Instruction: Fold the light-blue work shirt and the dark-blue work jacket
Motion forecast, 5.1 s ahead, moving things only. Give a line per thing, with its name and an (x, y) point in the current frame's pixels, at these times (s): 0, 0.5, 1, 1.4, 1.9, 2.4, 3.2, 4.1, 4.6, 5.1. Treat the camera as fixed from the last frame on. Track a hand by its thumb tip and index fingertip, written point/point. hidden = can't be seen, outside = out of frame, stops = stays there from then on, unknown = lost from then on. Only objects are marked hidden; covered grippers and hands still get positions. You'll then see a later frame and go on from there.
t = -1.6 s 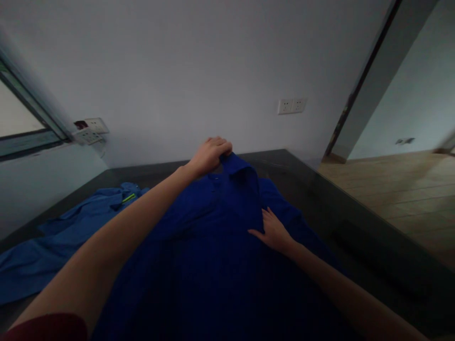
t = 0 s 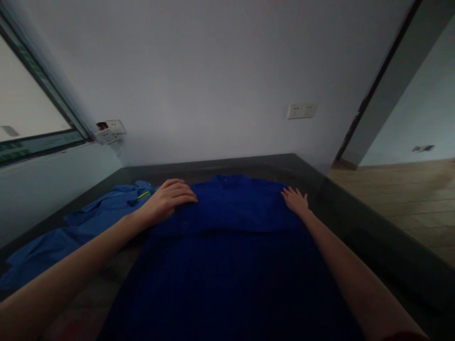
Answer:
dark-blue work jacket: (231, 260) (230, 260) (235, 260) (235, 262) (238, 250) (231, 236) (229, 235) (241, 253) (234, 267) (236, 262)
left hand: (178, 200)/(199, 202) (179, 218)/(182, 217) (185, 208)/(182, 206) (184, 213)/(186, 206) (272, 199)/(275, 195) (291, 195)/(287, 187) (288, 192)/(286, 187) (235, 193)/(240, 190) (195, 229)/(201, 216) (202, 236)/(207, 221)
right hand: (282, 193)/(283, 189) (281, 195)/(281, 187) (291, 236)/(290, 221) (313, 224)/(308, 210) (315, 221)/(307, 219) (317, 227)/(307, 228) (290, 235)/(291, 216) (297, 221)/(294, 208) (291, 228)/(288, 218) (274, 201)/(277, 193)

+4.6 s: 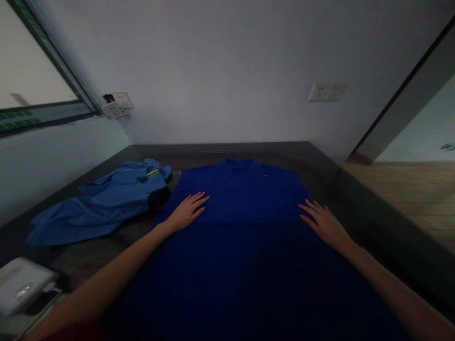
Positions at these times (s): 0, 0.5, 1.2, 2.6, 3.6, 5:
left hand: (203, 209)/(209, 198) (211, 217)/(216, 203) (207, 215)/(212, 203) (186, 223)/(186, 217) (186, 227)/(185, 220) (147, 238)/(155, 225)
right hand: (301, 217)/(299, 207) (285, 189)/(289, 182) (287, 190)/(290, 183) (192, 201)/(192, 196) (189, 199)/(188, 195) (191, 199)/(179, 190)

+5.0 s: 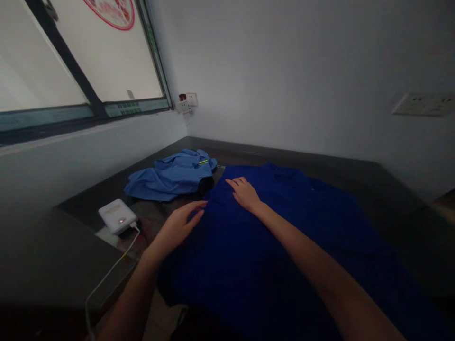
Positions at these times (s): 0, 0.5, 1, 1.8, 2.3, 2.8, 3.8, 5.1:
dark-blue work jacket: (274, 251) (271, 252) (271, 250) (280, 258) (310, 275) (347, 278) (351, 296) (286, 249)
left hand: (204, 213)/(208, 205) (177, 248)/(174, 248) (175, 258)/(164, 266) (182, 259)/(191, 257) (299, 297)/(278, 294) outside outside (254, 192)/(253, 182)
right hand: (235, 192)/(226, 181) (220, 196)/(208, 186) (220, 191)/(217, 189) (233, 181)/(228, 179) (281, 172)/(279, 167) (379, 200)/(367, 190) (365, 237)/(360, 219) (318, 209)/(313, 210)

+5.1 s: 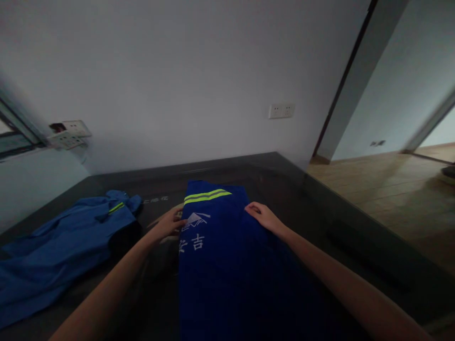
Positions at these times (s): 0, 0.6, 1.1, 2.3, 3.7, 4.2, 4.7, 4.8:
dark-blue work jacket: (235, 263) (226, 248) (224, 247) (228, 250) (236, 259) (236, 258) (233, 249) (230, 244)
left hand: (189, 219)/(187, 208) (225, 186)/(228, 187) (225, 181)/(225, 183) (237, 181)/(239, 179) (246, 197)/(246, 190) (234, 186)/(236, 180) (190, 179)/(190, 179) (194, 179)/(193, 181)
right hand: (245, 210)/(244, 212) (240, 211)/(226, 209) (239, 202)/(238, 195) (251, 211)/(247, 196) (248, 227)/(248, 213) (248, 230)/(247, 214) stops

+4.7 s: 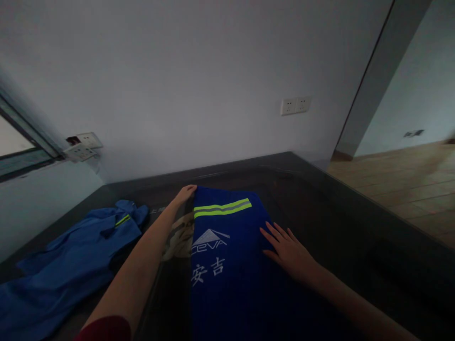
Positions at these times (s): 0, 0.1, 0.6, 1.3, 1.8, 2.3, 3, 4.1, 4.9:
dark-blue work jacket: (245, 270) (243, 264) (239, 259) stops
left hand: (197, 187)/(197, 187) (201, 187)/(200, 188) (202, 178)/(203, 180) (207, 187)/(208, 188) (209, 201)/(211, 202) (208, 188)/(206, 191) (209, 185)/(206, 191) (205, 186)/(203, 190) (212, 191)/(205, 187)

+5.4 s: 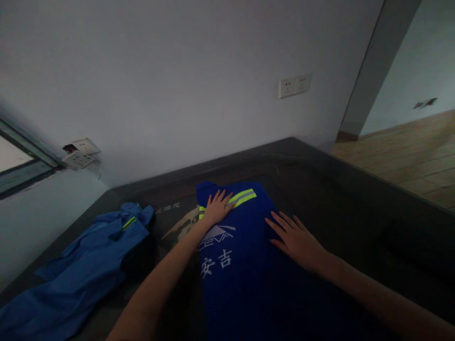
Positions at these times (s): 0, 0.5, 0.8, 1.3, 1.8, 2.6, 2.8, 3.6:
dark-blue work jacket: (256, 265) (270, 286) (269, 283) (252, 253) (251, 259) (264, 305) (268, 326) outside
right hand: (269, 240)/(264, 220) (273, 201)/(272, 197) (256, 202)/(260, 202) (250, 184)/(251, 178) (248, 186)/(245, 177) (253, 214)/(249, 211) (274, 228)/(267, 227) outside

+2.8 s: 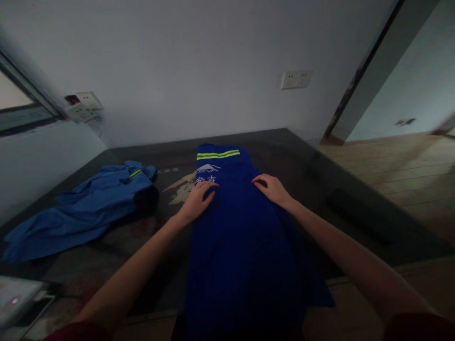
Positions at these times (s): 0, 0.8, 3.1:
left hand: (214, 191)/(219, 185) (200, 283)/(206, 267) unknown
right hand: (256, 183)/(252, 184) (284, 256)/(288, 253) (314, 292)/(301, 256)

